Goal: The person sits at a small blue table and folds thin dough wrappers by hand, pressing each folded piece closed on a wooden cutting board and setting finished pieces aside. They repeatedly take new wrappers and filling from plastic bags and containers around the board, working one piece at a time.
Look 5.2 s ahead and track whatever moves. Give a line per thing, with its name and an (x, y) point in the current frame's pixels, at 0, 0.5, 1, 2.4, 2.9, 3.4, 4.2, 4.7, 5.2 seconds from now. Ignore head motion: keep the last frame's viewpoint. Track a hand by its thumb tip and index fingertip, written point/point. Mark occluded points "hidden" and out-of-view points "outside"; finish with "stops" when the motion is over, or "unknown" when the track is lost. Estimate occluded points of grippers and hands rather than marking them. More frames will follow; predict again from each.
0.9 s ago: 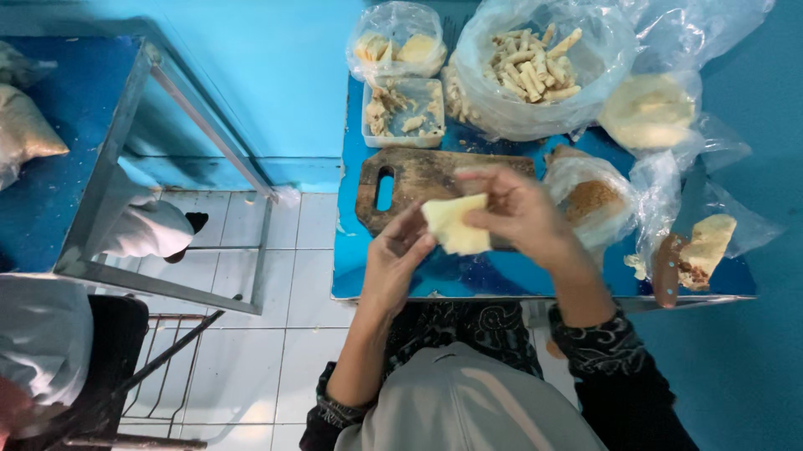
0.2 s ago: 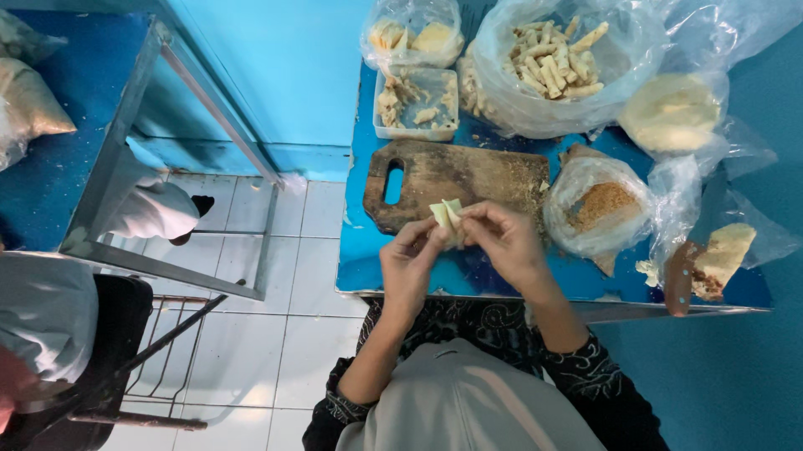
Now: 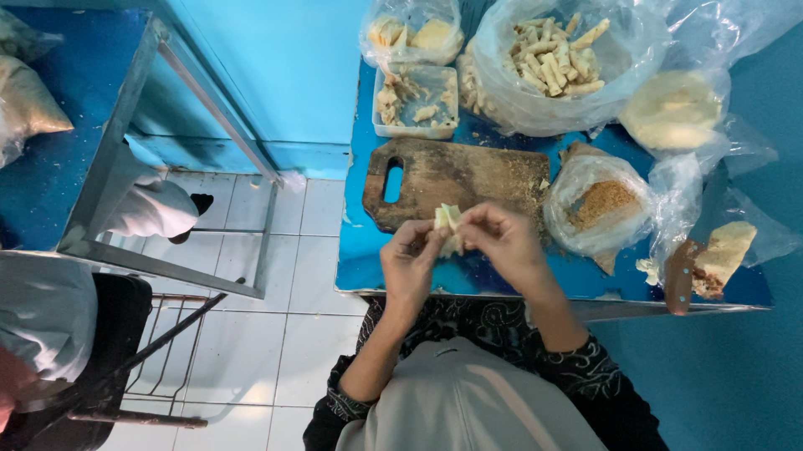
stack of thin dough wrappers: (448, 227) (452, 236) (450, 228) (451, 242) (389, 238) (401, 239) (442, 253) (422, 247) (415, 258)
single pale dough wrapper: hidden hidden hidden hidden (525, 184) (451, 194) stops
single pale dough wrapper: hidden hidden hidden hidden hidden hidden (470, 238) (438, 236) (507, 203)
left hand: (445, 233)/(442, 225) (442, 235)/(436, 227) (448, 244)/(442, 221) (449, 238)/(442, 231) (359, 232)/(359, 231) (372, 237)/(374, 234) (432, 244)/(429, 237) (440, 258)/(426, 249) (392, 248)/(400, 250)
right hand: (465, 229)/(461, 223) (474, 227)/(465, 223) (470, 231)/(460, 228) (465, 240)/(468, 233) (544, 180)/(542, 175) (457, 221)/(458, 199) (491, 223)/(477, 227) (457, 244)/(452, 244) (532, 197)/(510, 195)

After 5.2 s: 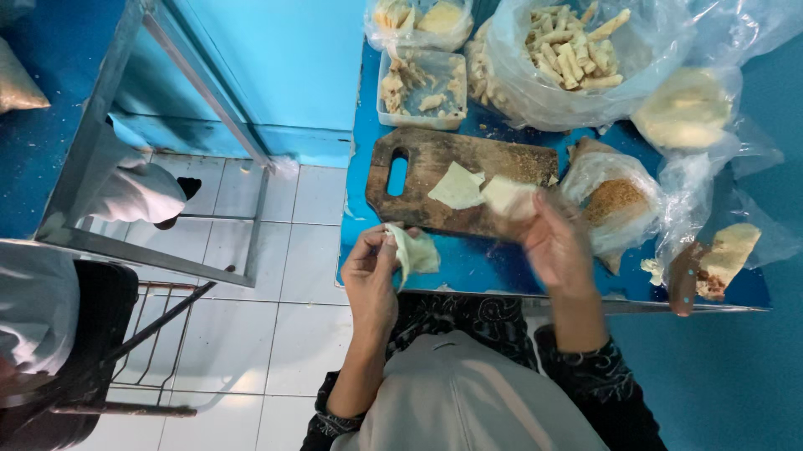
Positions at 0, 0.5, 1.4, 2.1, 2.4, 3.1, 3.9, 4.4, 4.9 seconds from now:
stack of thin dough wrappers: (413, 251) (415, 250) (424, 252) (397, 235) stops
single pale dough wrapper: (509, 197) (459, 189) (455, 189) (469, 189) stops
left hand: (391, 239)/(398, 242) (397, 240)/(404, 242) (414, 229)/(404, 208) (478, 230)/(455, 204) stops
right hand: (535, 192)/(512, 189) (469, 215)/(467, 206) (476, 217)/(463, 195) (455, 107)/(430, 81) (441, 91)/(417, 77) (505, 177)/(477, 173) (499, 142)/(472, 106) (498, 134)/(463, 105) (449, 109)/(428, 113)

